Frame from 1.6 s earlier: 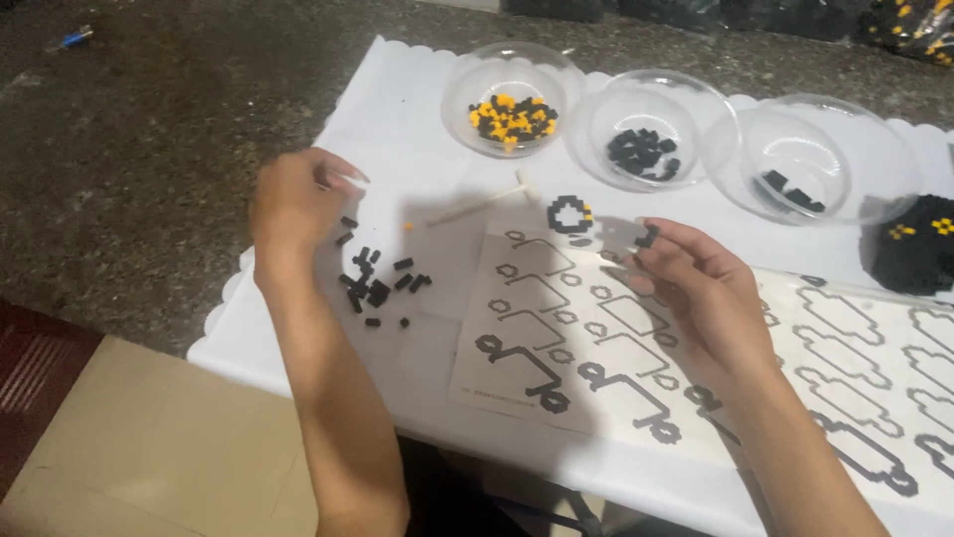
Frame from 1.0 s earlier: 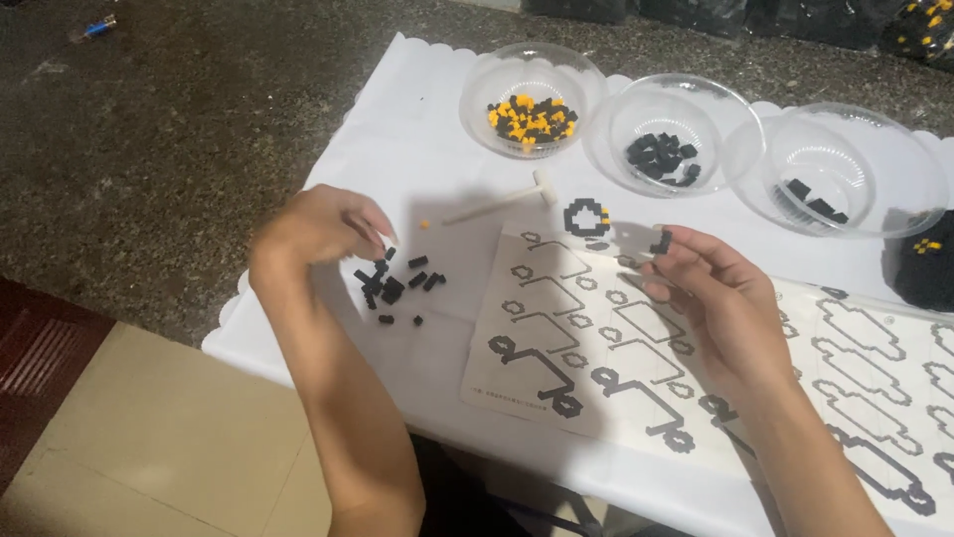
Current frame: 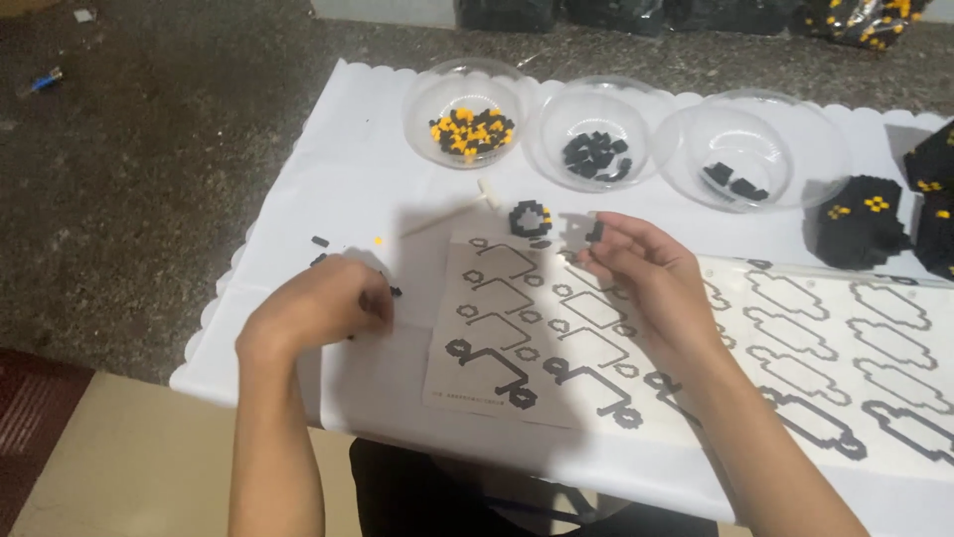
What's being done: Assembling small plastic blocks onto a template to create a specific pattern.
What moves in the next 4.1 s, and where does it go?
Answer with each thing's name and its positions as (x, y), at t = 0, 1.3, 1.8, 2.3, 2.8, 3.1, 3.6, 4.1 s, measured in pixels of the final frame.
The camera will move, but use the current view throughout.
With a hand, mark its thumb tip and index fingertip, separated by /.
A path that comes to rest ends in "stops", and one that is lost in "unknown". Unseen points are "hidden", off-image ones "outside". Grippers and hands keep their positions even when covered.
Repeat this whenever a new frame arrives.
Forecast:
black block assembly: (595, 231) (587, 226) (574, 228) (546, 187) (568, 204) (572, 210) (578, 215) (567, 201)
left hand: (383, 330)/(392, 319) (592, 247)/(596, 207) (582, 228)/(577, 187) (560, 197)/(552, 183) (578, 216)/(574, 198) (582, 226)/(581, 197) (584, 238)/(581, 197) (573, 211)/(576, 188)
right hand: (600, 256)/(595, 219) (614, 232)/(593, 231) (629, 232)/(610, 227) (618, 240)/(598, 226) (619, 240)/(602, 223) (619, 239)/(605, 223) (618, 240)/(612, 219) (612, 245)/(609, 223)

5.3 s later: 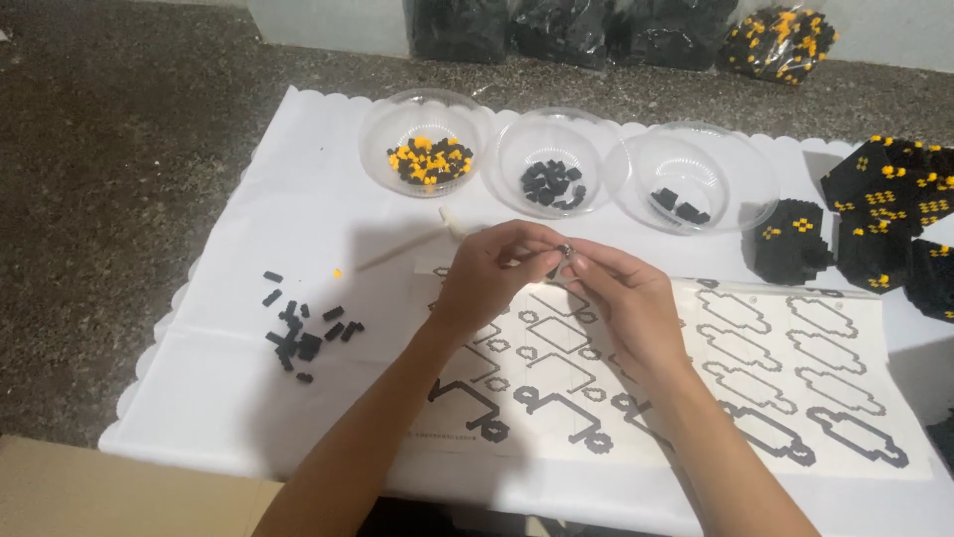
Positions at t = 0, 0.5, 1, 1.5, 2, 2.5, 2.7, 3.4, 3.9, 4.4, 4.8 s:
black block assembly: (563, 257) (504, 223) (550, 262) (566, 260) stops
left hand: (561, 257)/(561, 243) (506, 214)/(506, 193) (551, 256)/(553, 239) (560, 260)/(561, 245) (561, 259)/(564, 245) (562, 262)/(565, 247) (560, 261)/(564, 244) (566, 264)/(567, 245) (565, 260)/(566, 247) (562, 264)/(563, 249) (564, 268)/(568, 240)
right hand: (571, 260)/(566, 242) (583, 264)/(578, 242) (594, 259)/(593, 240) (589, 261)/(588, 241) (588, 260)/(587, 241) (586, 262)/(584, 242) (586, 260)/(585, 240) (586, 264)/(581, 238) stops

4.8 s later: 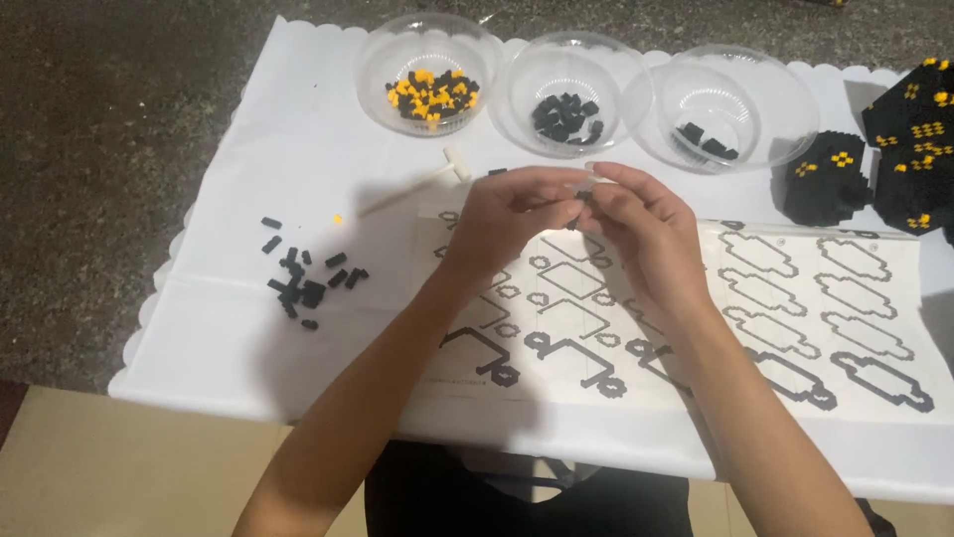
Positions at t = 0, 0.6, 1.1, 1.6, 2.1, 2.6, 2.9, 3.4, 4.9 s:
small white mallet: (411, 189) (411, 189) (435, 170) (436, 163) (512, 251) (512, 249) (523, 238) (518, 252) (529, 263)
black block assembly: (583, 198) (570, 188) (540, 263) (529, 270) (533, 273) (534, 273) (531, 273) (538, 274) (537, 284)
left hand: (580, 205)/(585, 176) (565, 198)/(561, 162) (453, 174)/(442, 158) (429, 165)/(434, 160) (515, 244)/(505, 246) (510, 247)/(505, 247) (519, 241)/(518, 236) (514, 251)/(507, 252) (531, 258)/(525, 258)
right hand: (606, 197)/(595, 171) (565, 224)/(573, 182) (557, 284)/(547, 228) (543, 288)/(534, 229) (549, 284)/(536, 233) (549, 287)/(535, 240) (550, 285)/(532, 233) (551, 284)/(535, 233) (558, 295)/(538, 242)

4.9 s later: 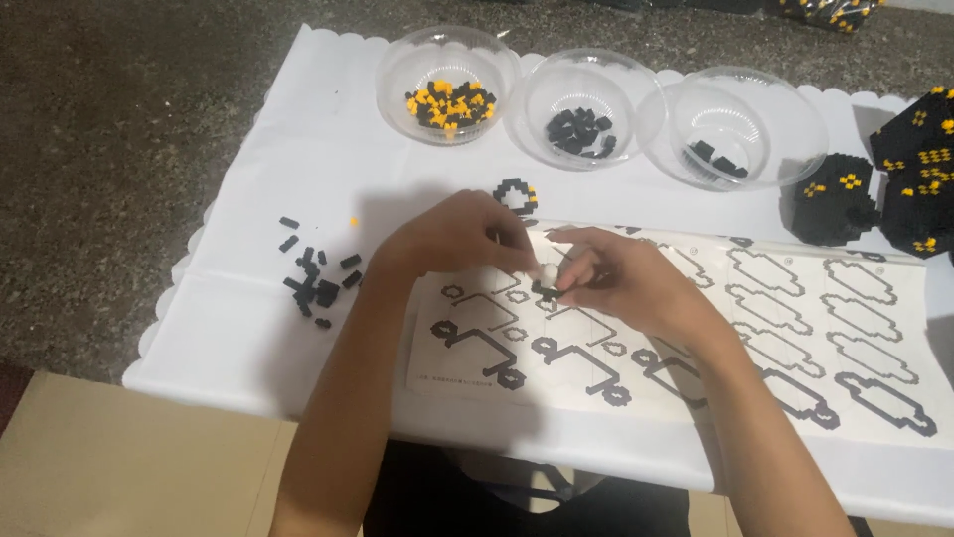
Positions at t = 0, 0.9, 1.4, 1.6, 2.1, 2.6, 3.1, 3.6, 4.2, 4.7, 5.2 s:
small white mallet: (540, 272) (555, 159) (567, 176) (562, 176) (555, 191) (530, 207) (534, 209) (521, 232) (616, 150) (609, 151) (620, 147)
black block assembly: (546, 292) (576, 208) (581, 202) (575, 209) (590, 210) (552, 192) (545, 185) (534, 179) (525, 159) (548, 191) (554, 232)
left hand: (541, 267)/(535, 267) (549, 179)/(557, 163) (572, 202)/(567, 179) (574, 199)/(568, 176) (584, 190)/(586, 158) (554, 174)/(527, 102) (554, 174)/(537, 124) (533, 162)/(533, 129) (514, 135)/(516, 125) (546, 175)/(546, 163) (556, 218)/(560, 207)
right hand: (566, 304)/(548, 251) (592, 243)/(608, 178) (586, 234)/(616, 175) (580, 240)/(612, 173) (545, 271)/(540, 241) (551, 274)/(531, 247) (558, 258)/(532, 241) (561, 266)/(535, 262) (601, 226)/(587, 208) (591, 232)/(580, 211) (598, 227)/(589, 200)

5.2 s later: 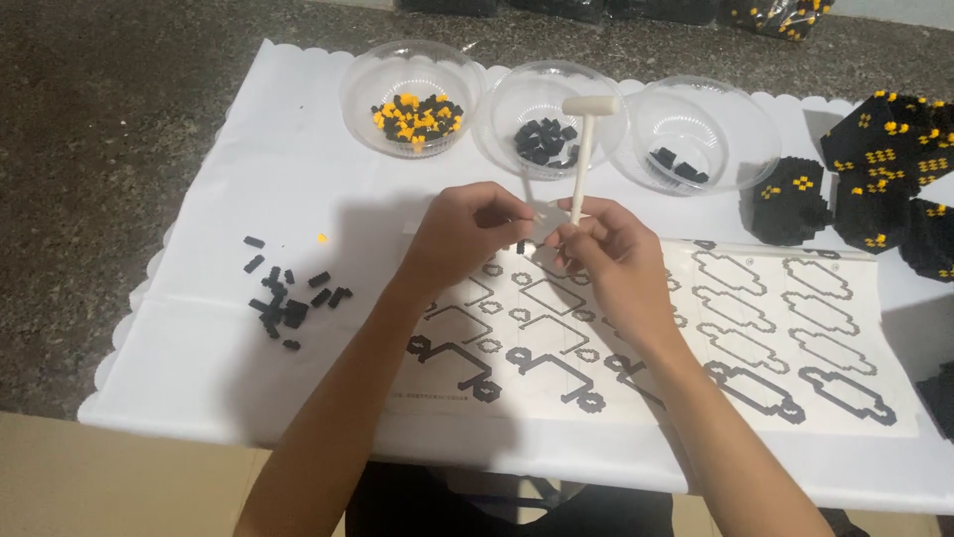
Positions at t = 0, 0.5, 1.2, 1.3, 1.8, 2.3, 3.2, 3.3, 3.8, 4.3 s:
small white mallet: (583, 157) (577, 160) (572, 164) (573, 163) (600, 154) (624, 208) (616, 276) (620, 274) stops
black block assembly: (523, 242) (523, 248) (535, 252) (538, 253) (535, 277) (549, 294) stops
left hand: (524, 227)/(528, 217) (529, 238)/(530, 217) (536, 239)/(535, 228) (539, 240)/(539, 227) (542, 263)/(546, 248) (546, 261)/(551, 250) (540, 255)/(523, 259) (539, 246)/(474, 252) (553, 305)/(540, 194) (551, 308)/(544, 201)
right hand: (565, 235)/(556, 209) (562, 238)/(552, 214) (557, 242)/(548, 217) (556, 241)/(547, 216) (575, 224)/(570, 203) (645, 268)/(627, 266) (667, 323)/(651, 320) (669, 321)/(653, 318) (668, 323)/(654, 317) (674, 313)/(657, 309)

